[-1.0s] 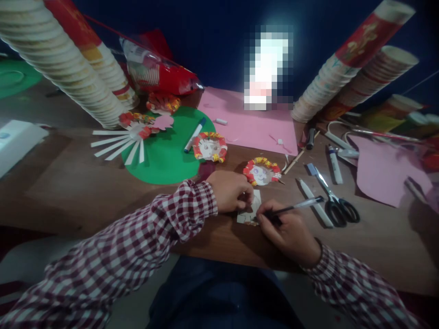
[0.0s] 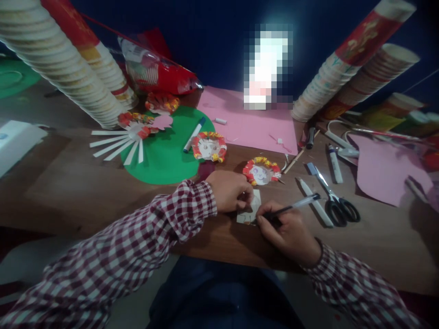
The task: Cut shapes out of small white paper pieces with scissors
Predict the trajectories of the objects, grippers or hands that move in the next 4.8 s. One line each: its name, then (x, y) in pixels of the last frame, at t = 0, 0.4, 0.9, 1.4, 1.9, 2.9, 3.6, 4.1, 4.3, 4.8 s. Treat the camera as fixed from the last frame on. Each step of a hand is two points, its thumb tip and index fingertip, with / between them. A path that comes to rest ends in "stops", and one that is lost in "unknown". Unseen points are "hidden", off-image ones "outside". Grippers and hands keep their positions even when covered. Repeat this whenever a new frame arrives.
clear ballpoint pen with black grip: (289, 208) (303, 197) (320, 205) (258, 238) (266, 249) (265, 235) (320, 200) (290, 202) (288, 198) (284, 197)
small white rectangular paper piece: (254, 204) (254, 208) (231, 207) (229, 207) (232, 209) (233, 209) (233, 209) (235, 213) stops
white figure-shaped paper cutout: (245, 214) (245, 213) (217, 208) (210, 214) (201, 216) (201, 219) stops
left hand: (248, 208)/(247, 204) (249, 207)/(247, 204) (215, 214)/(223, 194) (201, 219)/(212, 197) (198, 214)/(207, 198) (190, 203)/(202, 200) (235, 198)/(239, 193) (234, 195)/(240, 195) (237, 193)/(241, 193) (237, 191)/(242, 191)
right hand: (259, 218)/(258, 222) (281, 201)/(280, 205) (287, 206)/(279, 201) (253, 234)/(245, 238) (263, 243)/(252, 247) (263, 228)/(251, 232) (284, 197)/(271, 195) (255, 203)/(253, 202) stops

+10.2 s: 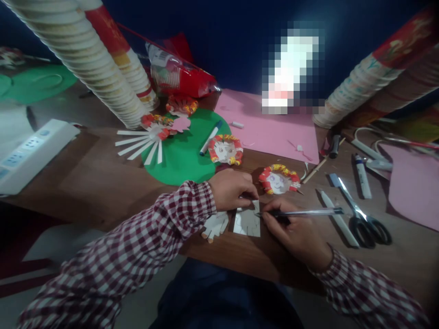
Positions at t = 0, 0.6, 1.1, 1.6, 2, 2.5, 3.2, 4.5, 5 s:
clear ballpoint pen with black grip: (300, 213) (301, 213) (301, 213) (301, 214) (300, 214) (300, 214) (309, 201) (304, 213) (305, 211)
right hand: (266, 214)/(265, 215) (264, 214)/(264, 215) (265, 214)/(264, 215) (265, 217)/(264, 218) (266, 218)/(265, 220) (265, 218)/(265, 221) (281, 207)/(279, 209) (350, 262)/(323, 235) unknown

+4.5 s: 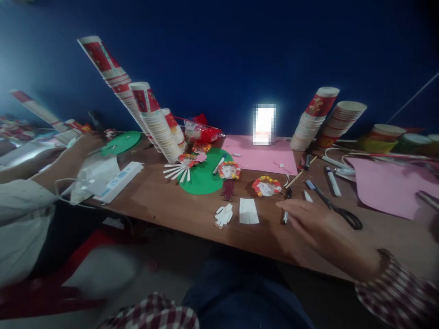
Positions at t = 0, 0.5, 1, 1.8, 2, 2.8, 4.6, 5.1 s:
small white rectangular paper piece: (248, 211) (248, 211) (248, 211) (247, 212) (248, 213) (250, 217) (295, 218) (293, 211)
white figure-shaped paper cutout: (224, 215) (224, 215) (223, 216) (203, 178) stops

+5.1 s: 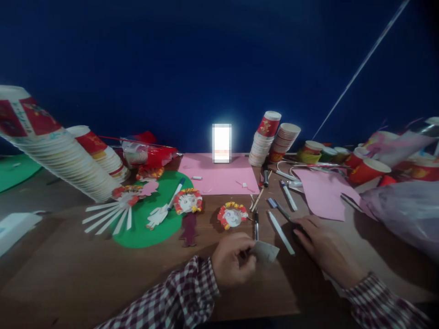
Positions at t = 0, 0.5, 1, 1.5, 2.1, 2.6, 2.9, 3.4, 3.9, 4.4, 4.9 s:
small white rectangular paper piece: (265, 251) (245, 226) (244, 226) (275, 282) (265, 258) (246, 253) (242, 247) (251, 251) (243, 198) (245, 200) (239, 195)
black-handled scissors: (296, 225) (297, 228) (308, 224) (259, 196) (269, 195) (275, 194) (272, 195) (270, 197) (266, 198) (257, 202) (259, 199)
left hand: (253, 260)/(266, 258) (245, 231)/(247, 227) (244, 231)/(245, 229) (265, 282)/(271, 273) (254, 266)/(257, 260) (242, 260)/(243, 254) (239, 253)/(239, 249) (245, 257)/(248, 251) (245, 200)/(246, 196) (245, 207)/(246, 200) (238, 198)/(239, 196)
right hand: (298, 229)/(293, 223) (305, 233)/(298, 226) (314, 231)/(302, 222) (259, 205)/(256, 191) (262, 204)/(262, 192) (264, 204)/(263, 189) (262, 206)/(260, 192) (261, 206)/(259, 195) (259, 209)/(257, 196) (253, 214)/(251, 201) (256, 211)/(254, 198)

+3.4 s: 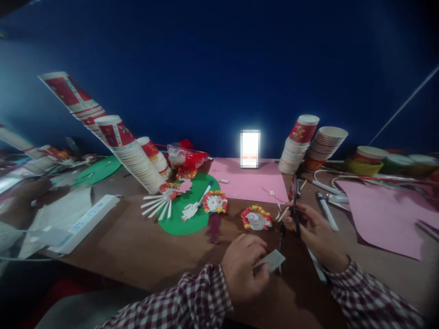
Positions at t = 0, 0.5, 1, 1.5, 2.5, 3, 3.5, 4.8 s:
small white rectangular paper piece: (272, 261) (267, 206) (269, 209) (263, 203) (242, 188) (251, 196) (255, 197) (264, 204)
black-handled scissors: (295, 208) (292, 210) (285, 214) (288, 211) (287, 217) (280, 218) (276, 222) (279, 218)
left hand: (266, 266)/(269, 261) (268, 208)/(270, 205) (269, 215)/(270, 209) (262, 206)/(263, 203) (246, 190)/(245, 188) (256, 197)/(254, 195) (258, 201)/(257, 200) (265, 210)/(266, 208)
right hand: (287, 218)/(286, 205) (284, 220)/(283, 206) (277, 224)/(276, 210) (280, 221)/(280, 208) (279, 223)/(278, 209) (276, 228)/(273, 213) (272, 232)/(268, 216) (275, 228)/(270, 215)

